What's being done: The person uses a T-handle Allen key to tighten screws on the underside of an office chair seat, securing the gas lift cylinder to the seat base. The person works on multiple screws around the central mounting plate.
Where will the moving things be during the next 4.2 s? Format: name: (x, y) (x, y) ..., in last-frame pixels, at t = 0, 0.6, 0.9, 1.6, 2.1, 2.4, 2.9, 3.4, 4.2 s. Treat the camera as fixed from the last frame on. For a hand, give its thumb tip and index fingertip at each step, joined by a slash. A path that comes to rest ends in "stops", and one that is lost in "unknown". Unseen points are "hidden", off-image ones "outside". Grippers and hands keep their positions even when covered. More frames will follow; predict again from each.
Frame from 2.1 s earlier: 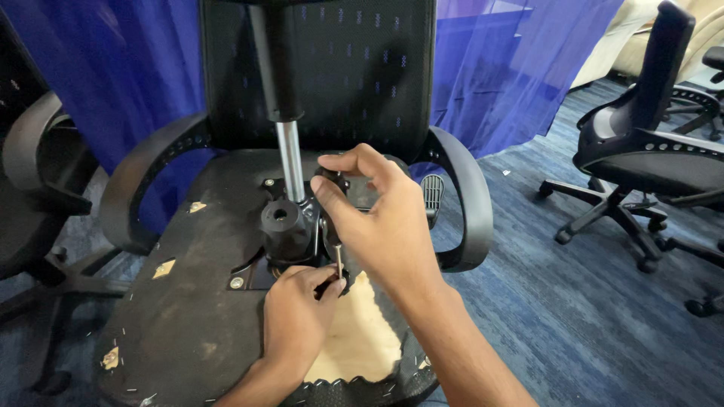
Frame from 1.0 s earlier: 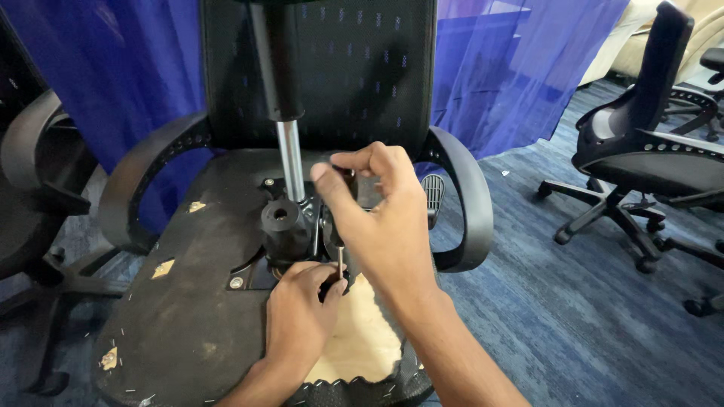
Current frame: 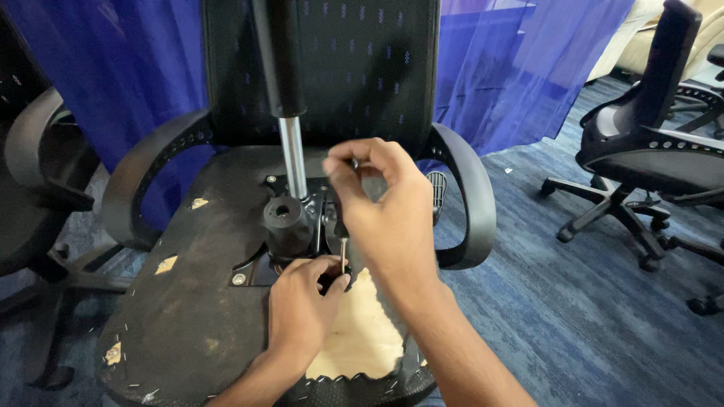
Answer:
right hand: (333, 169)/(338, 159) (343, 169)/(338, 157) (330, 163)/(334, 143) (320, 162)/(338, 153) (340, 160)/(345, 148) (327, 165)/(342, 157) (326, 163)/(348, 153) (335, 167)/(337, 152) (320, 165)/(335, 158)

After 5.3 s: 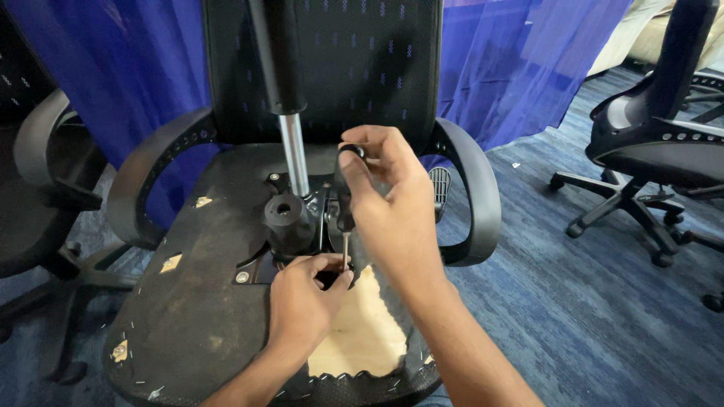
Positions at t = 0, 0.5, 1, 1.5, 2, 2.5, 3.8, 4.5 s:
black-handled Allen key: (345, 209) (343, 208) (347, 210) (352, 213) (353, 216) (357, 216) (354, 219) (357, 225)
right hand: (341, 154)/(346, 138) (341, 156)/(340, 146) (344, 157)/(339, 146) (356, 160)/(351, 146) (340, 167)/(355, 147) (341, 165)/(367, 153) (332, 173)/(351, 159) (338, 181)/(355, 166)

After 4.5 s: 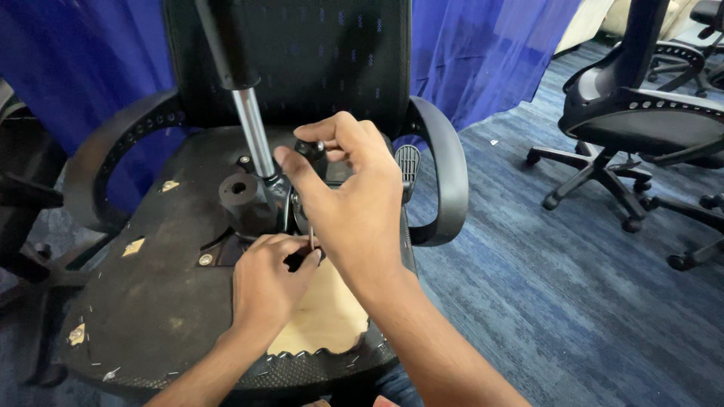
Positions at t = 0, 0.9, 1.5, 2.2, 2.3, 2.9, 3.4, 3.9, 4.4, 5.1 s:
black-handled Allen key: (311, 198) (307, 195) (292, 194) (295, 195) (296, 196) (296, 193) (293, 195) (298, 196) (294, 197) (291, 202)
right hand: (287, 151)/(306, 135) (292, 132)/(306, 119) (269, 142)/(281, 131) (288, 140)/(294, 130) (275, 136)/(293, 129) (289, 136)/(296, 119) (287, 143)/(290, 130) (279, 139)/(294, 131) (270, 150)/(296, 140) (266, 148)/(286, 139)

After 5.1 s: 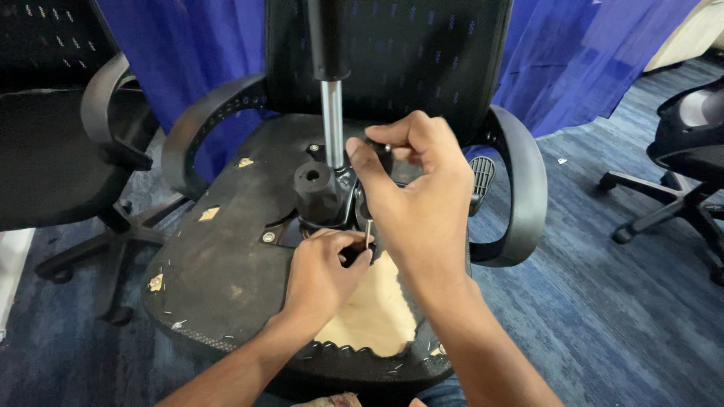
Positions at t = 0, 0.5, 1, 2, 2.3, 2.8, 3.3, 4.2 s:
right hand: (356, 143)/(376, 137) (365, 143)/(384, 145) (373, 143)/(383, 138) (364, 144)/(381, 136) (369, 143)/(375, 132) (362, 150)/(368, 133) (350, 150)/(373, 141) (382, 144)/(378, 129)

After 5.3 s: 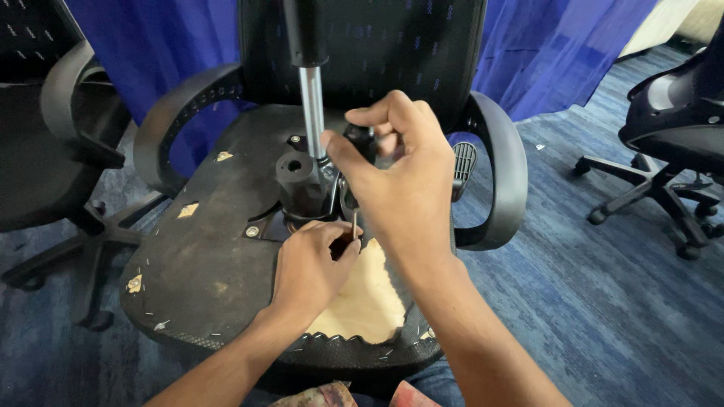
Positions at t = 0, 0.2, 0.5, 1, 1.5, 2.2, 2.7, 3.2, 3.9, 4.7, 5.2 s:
black-handled Allen key: (353, 187) (353, 183) (362, 187) (350, 193) (355, 189) (355, 187) (364, 182) (352, 175) (363, 174) (371, 168) (367, 173)
right hand: (335, 140)/(359, 125) (351, 126)/(354, 111) (349, 131)/(368, 127) (334, 144)/(341, 124) (345, 133)/(346, 120) (337, 131)/(352, 125) (360, 130)/(366, 120) (343, 125)/(347, 110) (351, 125)/(368, 117) (374, 118)/(375, 101) (375, 114)/(384, 102)

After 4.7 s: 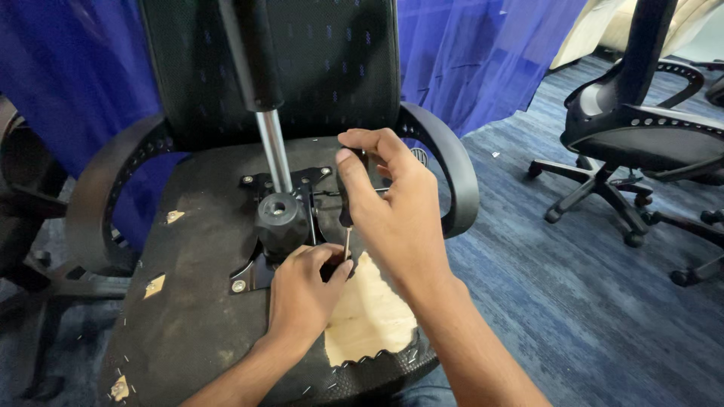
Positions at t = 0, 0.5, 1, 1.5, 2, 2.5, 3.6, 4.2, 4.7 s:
black-handled Allen key: (347, 205) (345, 211) (336, 206) (340, 209) (351, 213) (342, 214) (329, 220) (336, 210) (346, 204)
right hand: (345, 158)/(344, 140) (346, 155)/(353, 143) (325, 159)/(329, 142) (340, 167)/(333, 143) (349, 165)/(354, 151) (332, 160)/(347, 151) (309, 186)/(327, 164) (328, 161)/(336, 147) (350, 145)/(355, 132)

